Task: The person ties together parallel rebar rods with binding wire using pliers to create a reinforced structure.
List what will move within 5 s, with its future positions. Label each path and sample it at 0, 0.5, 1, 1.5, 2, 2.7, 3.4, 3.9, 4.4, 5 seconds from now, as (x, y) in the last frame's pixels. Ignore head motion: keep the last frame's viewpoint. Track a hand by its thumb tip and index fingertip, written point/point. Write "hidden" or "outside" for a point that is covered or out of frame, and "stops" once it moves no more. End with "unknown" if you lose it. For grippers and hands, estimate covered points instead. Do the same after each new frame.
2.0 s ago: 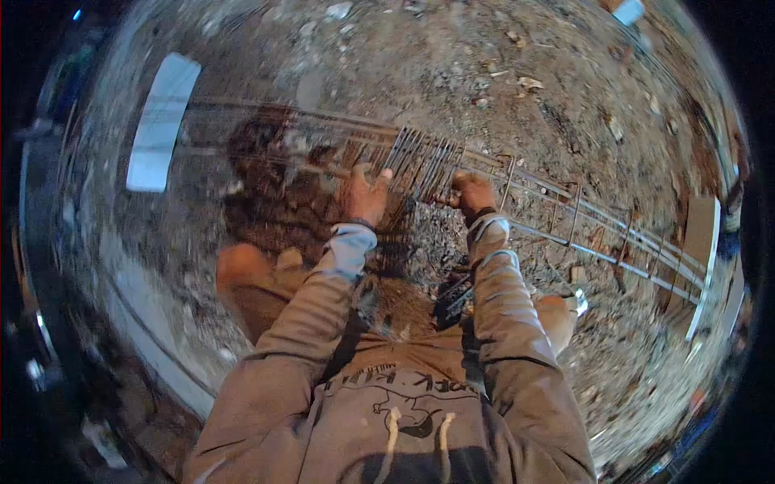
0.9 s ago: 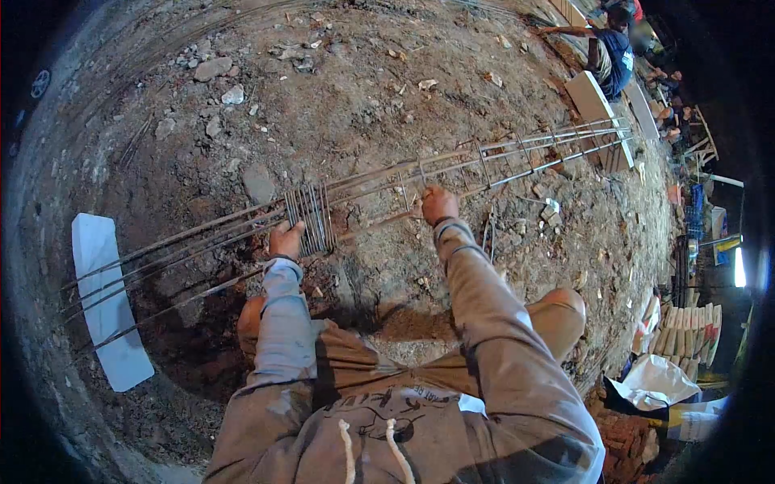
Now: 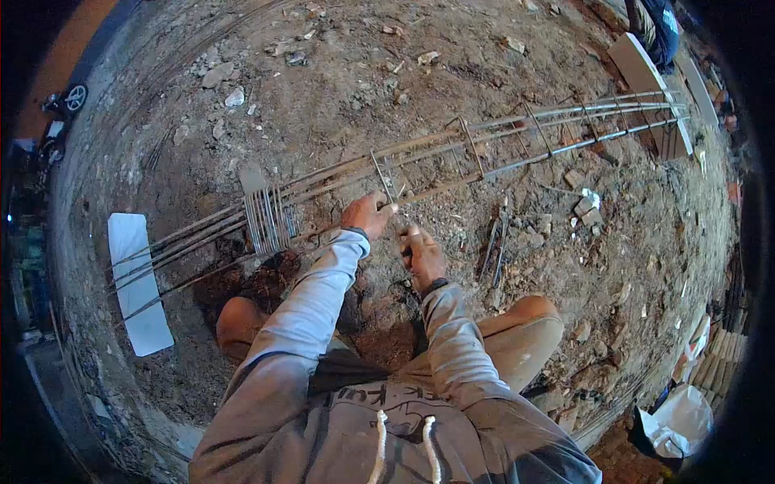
rectangular steel stirrup: (384, 177) (395, 168) (395, 172) (383, 172) (384, 173) (381, 179) (386, 178) (402, 169) (395, 163) (401, 170)
small coil of dark binding wire: (407, 246) (418, 245) (415, 217) (406, 217) (407, 216) (391, 210) (395, 206) (394, 203) hidden hidden
left hand: (395, 208)/(383, 203) (400, 195)/(388, 194) (405, 205)/(398, 189) (401, 205)/(400, 195) (406, 201)/(403, 194) (387, 217)/(382, 203) (392, 204)/(391, 204) (391, 198)/(389, 196) (401, 192)/(396, 185) (390, 219)/(400, 209)
right hand: (415, 226)/(402, 236) (425, 224)/(421, 218) (418, 205)/(417, 193) (406, 210)/(404, 206) (406, 209)/(409, 206) (403, 208)/(408, 205) (402, 208)/(409, 207) (405, 207)/(409, 212) (407, 208)/(411, 209) (405, 207)/(398, 211)

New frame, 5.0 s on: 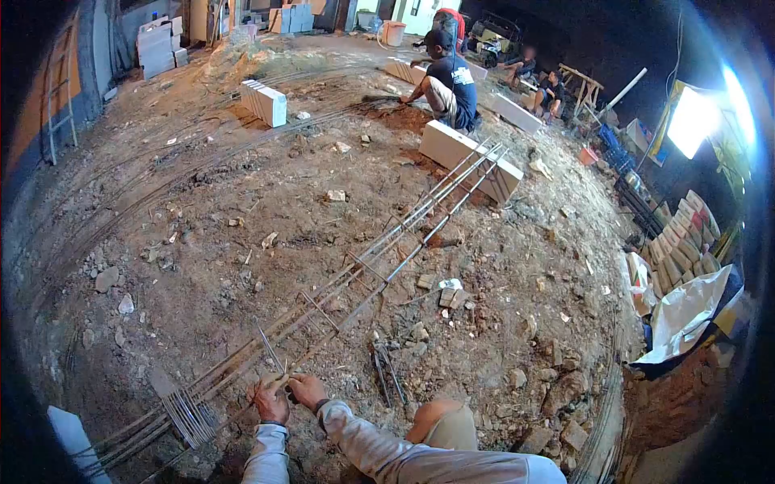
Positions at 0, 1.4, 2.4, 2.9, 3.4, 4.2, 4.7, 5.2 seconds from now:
long-handled steel pliers: (386, 369) (386, 369) (340, 391) (328, 386) (327, 406) (327, 403) (329, 400) (323, 414)
left hand: (281, 390)/(284, 380) (288, 378)/(282, 374) (291, 379)/(294, 385) (292, 384)/(298, 384) (300, 384)/(307, 382) (296, 378)/(309, 383) (304, 374)/(309, 383) (302, 381)/(315, 384)
right hand: (287, 377)/(285, 382) (302, 399)/(302, 409) (343, 411)/(350, 414) (349, 406)/(329, 384) (330, 424)/(337, 432) (331, 431)/(341, 427) (339, 414)/(350, 409) (323, 427)/(327, 439)

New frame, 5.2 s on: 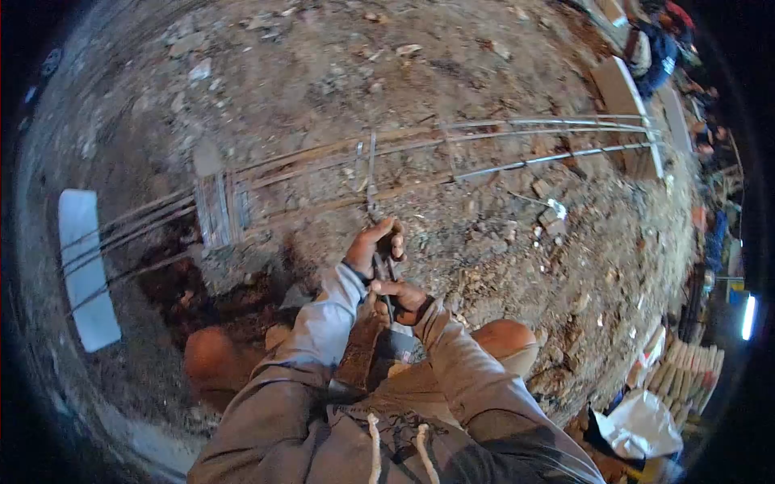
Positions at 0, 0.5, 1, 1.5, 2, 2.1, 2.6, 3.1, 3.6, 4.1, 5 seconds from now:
long-handled steel pliers: (384, 266) (341, 270) (349, 254) stops
bunch of steel stirrups: (222, 209) (222, 209) (222, 209) (223, 207) (181, 211) (185, 211) (187, 220) stops
small coil of dark binding wire: hidden hidden hidden hidden hidden hidden (255, 218) (282, 237) (295, 235) (305, 233) (288, 236)
left hand: (385, 218)/(397, 228) (328, 268)/(322, 276) (323, 280)/(331, 278) (201, 207)/(183, 209) (177, 226)/(177, 227) (179, 227)/(179, 228) (254, 222)/(251, 215) (281, 223)/(270, 215) (274, 219)/(266, 215) (275, 224)/(259, 209) (275, 223)/(273, 211)
right hand: (377, 283)/(372, 298) (354, 278)/(368, 277) (328, 274)/(331, 269) (258, 216)/(264, 214) (181, 224)/(190, 223) (192, 222)/(201, 221) (268, 201)/(279, 201) (287, 243)/(291, 240) (306, 258)/(308, 263) (303, 225)/(299, 223) (291, 224)/(290, 224)

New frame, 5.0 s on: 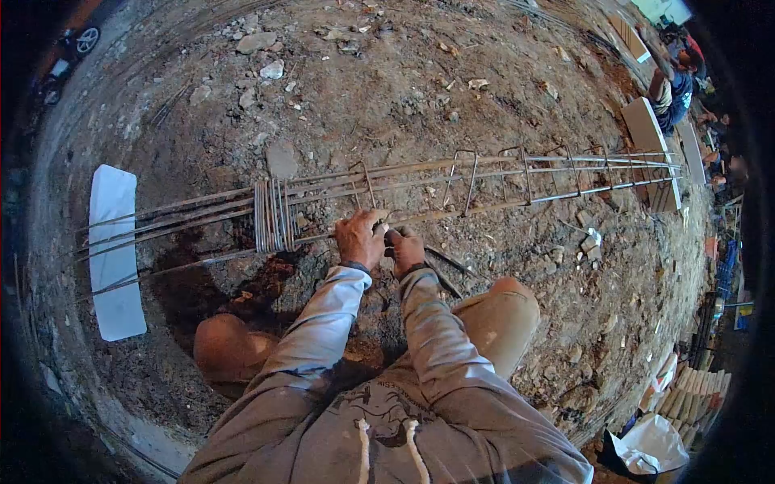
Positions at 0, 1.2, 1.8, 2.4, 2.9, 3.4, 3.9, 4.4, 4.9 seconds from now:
small coil of dark binding wire: (389, 242) (383, 241) (379, 239) (360, 248) (366, 248) (373, 250) (379, 252) (381, 248) (376, 239)
left hand: (385, 227)/(383, 215) (389, 238)/(388, 229) (386, 240)/(379, 234) (365, 241)/(368, 242) (363, 235)/(365, 232) (365, 236)/(375, 232) (372, 233)/(378, 229) (373, 231)/(376, 228) (367, 219)/(372, 216)

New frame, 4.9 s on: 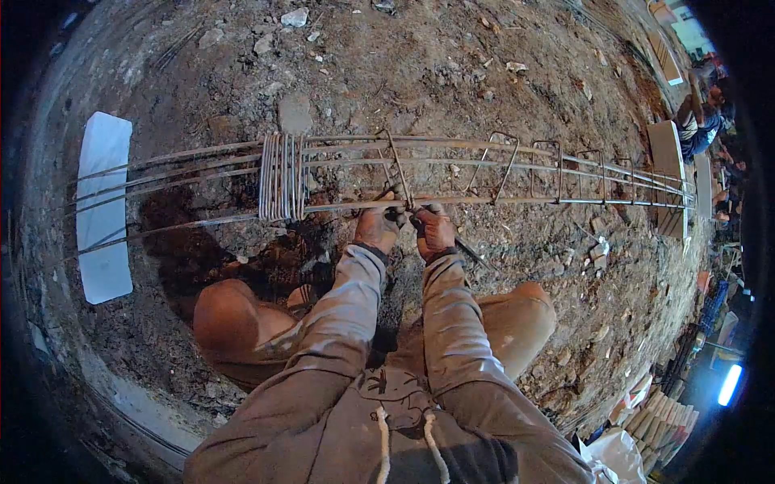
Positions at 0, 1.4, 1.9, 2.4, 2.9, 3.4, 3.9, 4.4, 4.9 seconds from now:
long-handled steel pliers: (466, 252) (466, 252) (466, 252) (466, 252) (466, 252) (466, 252) (447, 246) (435, 254) (431, 255)
small coil of dark binding wire: (395, 215) (389, 219) (395, 215) (402, 233) (410, 216) (415, 232) hidden hidden hidden
left hand: (389, 193)/(395, 191) (387, 199)/(395, 192) (390, 192)/(396, 195) (409, 206)/(406, 216) (405, 203)/(414, 204) (407, 208)/(420, 219) (413, 210)/(415, 228) (414, 214)/(407, 230) (406, 205)/(419, 214)
right hand: (416, 216)/(412, 211) (410, 199)/(418, 210) (410, 203)/(416, 211) (414, 234)/(416, 237) (426, 206)/(433, 203) (425, 238)/(422, 247) (455, 268)/(465, 249) (431, 270)/(429, 275) (427, 303)/(435, 277)

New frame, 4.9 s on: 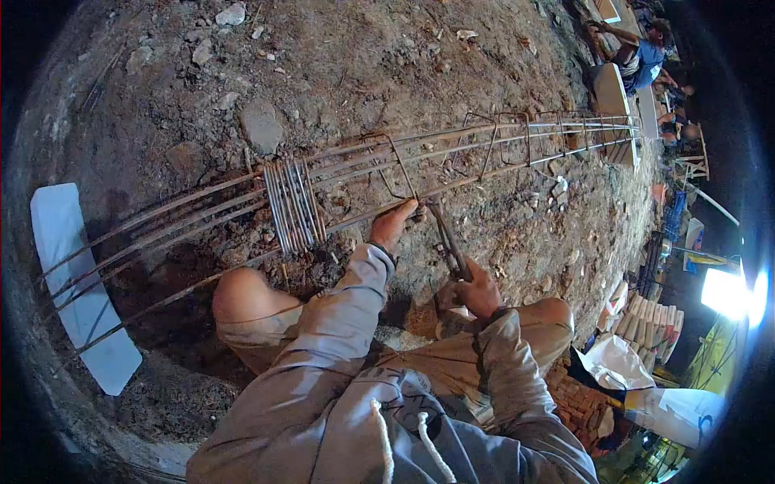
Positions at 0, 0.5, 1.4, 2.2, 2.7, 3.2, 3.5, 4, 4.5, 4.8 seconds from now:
long-handled steel pliers: (448, 242) (456, 233) (447, 237) (443, 243) (437, 243) (426, 263) (432, 259) (454, 264) (463, 266) (466, 275)
left hand: (412, 201)/(422, 205) (411, 196)/(411, 197) (411, 195)/(413, 198) (410, 195)/(414, 202) (410, 195)/(418, 200) (421, 201)/(435, 206) (433, 205)/(439, 212) (428, 211)/(408, 224) (432, 208)/(432, 221) (426, 211)/(433, 217)
right hand: (455, 282)/(453, 258) (478, 280)/(467, 244) (471, 280)/(462, 244) (461, 278)/(460, 244) (451, 274)/(455, 261) (437, 274)/(425, 289) (426, 286)/(445, 273) (456, 268)/(440, 285) (433, 282)/(439, 276) (454, 274)/(458, 282)

